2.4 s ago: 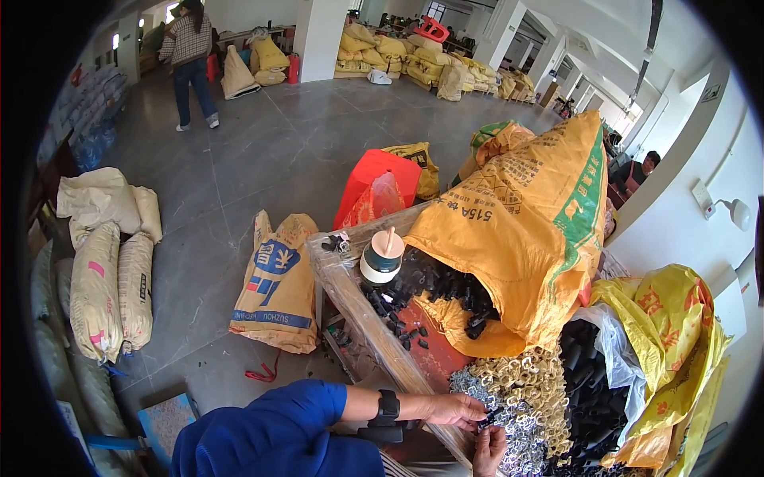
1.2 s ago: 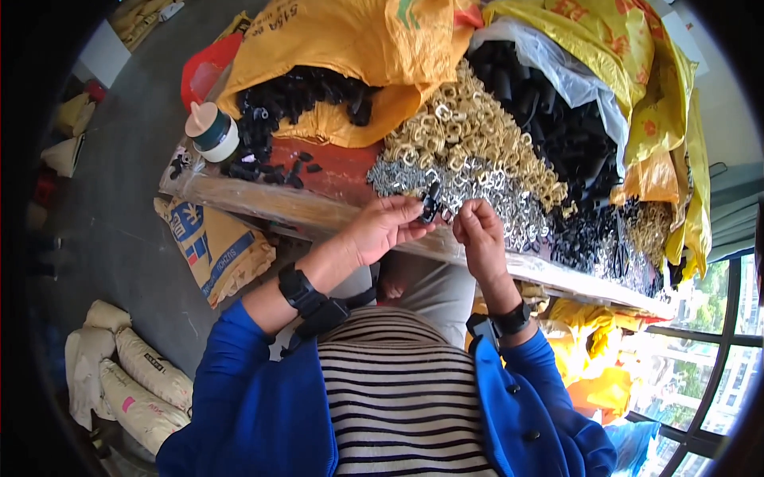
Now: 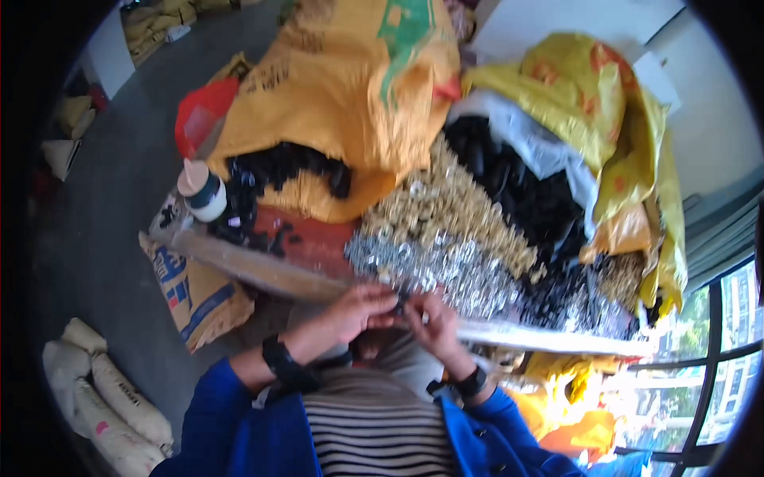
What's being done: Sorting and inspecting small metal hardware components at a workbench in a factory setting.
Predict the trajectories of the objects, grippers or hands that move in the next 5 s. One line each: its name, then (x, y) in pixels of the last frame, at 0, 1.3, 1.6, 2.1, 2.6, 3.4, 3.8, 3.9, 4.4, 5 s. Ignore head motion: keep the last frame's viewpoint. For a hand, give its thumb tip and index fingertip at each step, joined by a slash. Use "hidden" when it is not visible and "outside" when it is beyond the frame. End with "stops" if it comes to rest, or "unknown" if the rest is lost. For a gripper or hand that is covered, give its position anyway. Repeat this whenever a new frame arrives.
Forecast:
black plastic part: (401, 304) (387, 273) (371, 254) (375, 252) (373, 253) (376, 249) (371, 247) (371, 248) (403, 218) (387, 231)
left hand: (389, 297)/(398, 290) (378, 281)/(387, 277) (366, 266)/(373, 258) (370, 262)/(376, 253) (368, 264)/(375, 256) (368, 256)/(375, 251) (369, 253)/(376, 250) (367, 252)/(374, 249) (391, 238)/(404, 211) (374, 266)/(386, 213)
right hand: (410, 305)/(413, 304) (396, 296)/(403, 285) (420, 304)/(426, 296) (420, 302)/(425, 296) (418, 305)/(421, 297) (448, 234)/(449, 217) outside (433, 56)/(417, 19) unknown

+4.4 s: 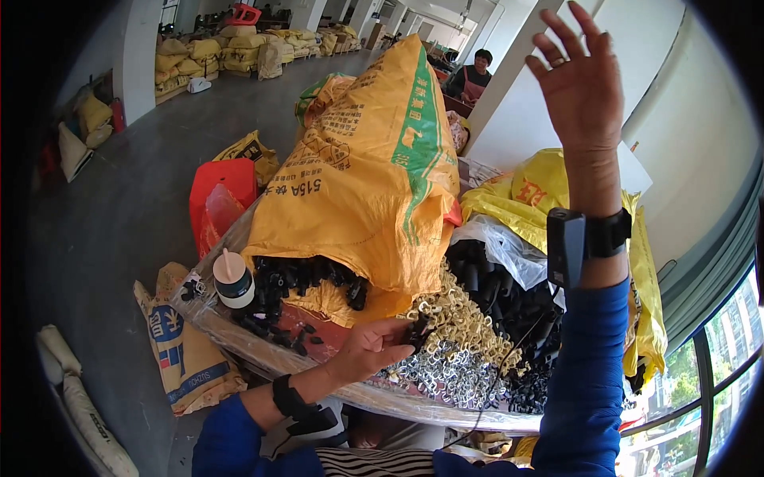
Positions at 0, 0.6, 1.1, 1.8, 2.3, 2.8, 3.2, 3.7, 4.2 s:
black plastic part: (418, 333) (412, 344) (423, 328) (406, 321) (403, 327) (403, 329) (401, 330) (391, 320) (382, 320)
left hand: (410, 348)/(417, 327) (402, 368)/(411, 331) (411, 355)/(420, 314) (400, 346)/(408, 308) (398, 348)/(405, 316) (396, 350)/(403, 323) (396, 349)/(404, 321) (387, 339)/(393, 309) (379, 341)/(384, 312)
right hand: (599, 50)/(559, 15) (541, 158)/(529, 154) (627, 126)/(604, 101) (479, 220)/(445, 177) (425, 262)/(413, 223) (403, 292)/(390, 254) (398, 317)/(376, 267) (417, 272)/(410, 234) (510, 206)/(520, 163)

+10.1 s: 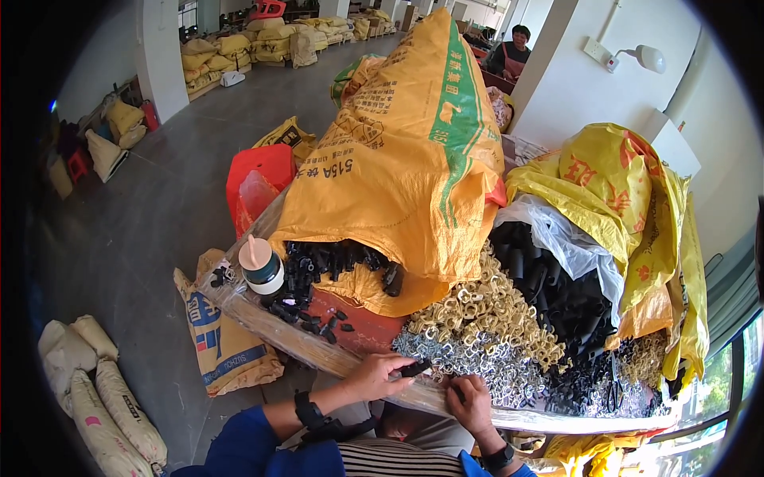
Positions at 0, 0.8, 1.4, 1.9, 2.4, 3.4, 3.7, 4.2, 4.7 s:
black plastic part: (414, 368) (414, 368) (414, 368) (415, 367) (414, 367) (413, 351) (402, 365) (410, 359) (415, 359)
small beige ring clip: hidden hidden hidden hidden hidden hidden hidden (471, 337) (488, 332)
left hand: (411, 380)/(414, 360) (410, 381)/(414, 360) (410, 382)/(414, 361) (410, 379)/(413, 360) (411, 380)/(413, 361) (407, 365)/(411, 350) (394, 371)/(401, 366) (399, 364)/(408, 363) (405, 364)/(415, 362)

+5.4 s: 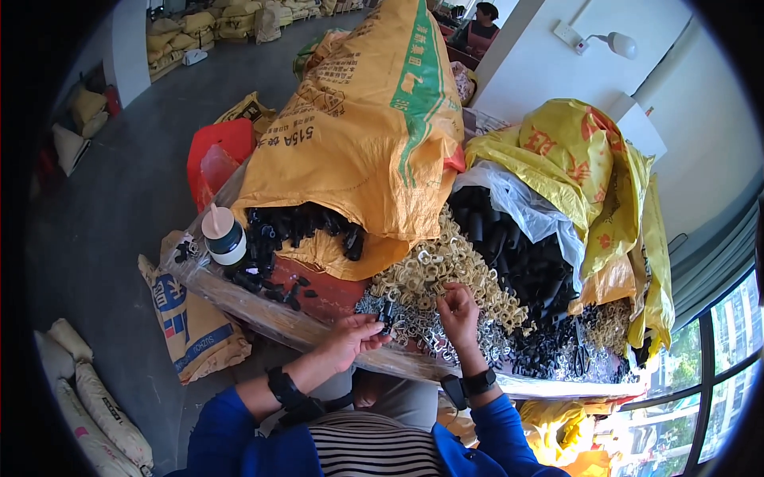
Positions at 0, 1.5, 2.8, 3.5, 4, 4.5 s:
small beige ring clip: (438, 290) (395, 337) (391, 337) stops
right hand: (441, 299)/(450, 301) (393, 341)/(399, 328) (385, 343)/(392, 331) stops

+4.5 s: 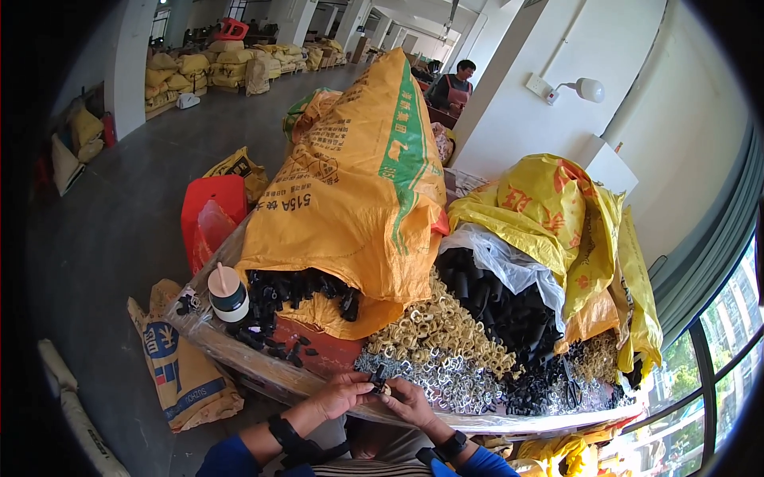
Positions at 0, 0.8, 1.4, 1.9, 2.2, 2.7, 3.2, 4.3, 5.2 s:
black plastic part: (377, 382) (377, 404) (368, 411) (375, 412) (385, 400) (427, 335) (415, 333) (384, 353) (377, 366)
small beige ring clip: (386, 390) (390, 394) (384, 409) (387, 407) (403, 387) hidden hidden (398, 350) hidden
right hand: (384, 398)/(386, 386) (393, 402)/(395, 383) (387, 416)/(384, 397) (390, 416)/(383, 398) (404, 393)/(402, 378) (600, 211)/(582, 202) (513, 280)/(499, 272) (411, 354)/(409, 340) (390, 382)/(394, 371)

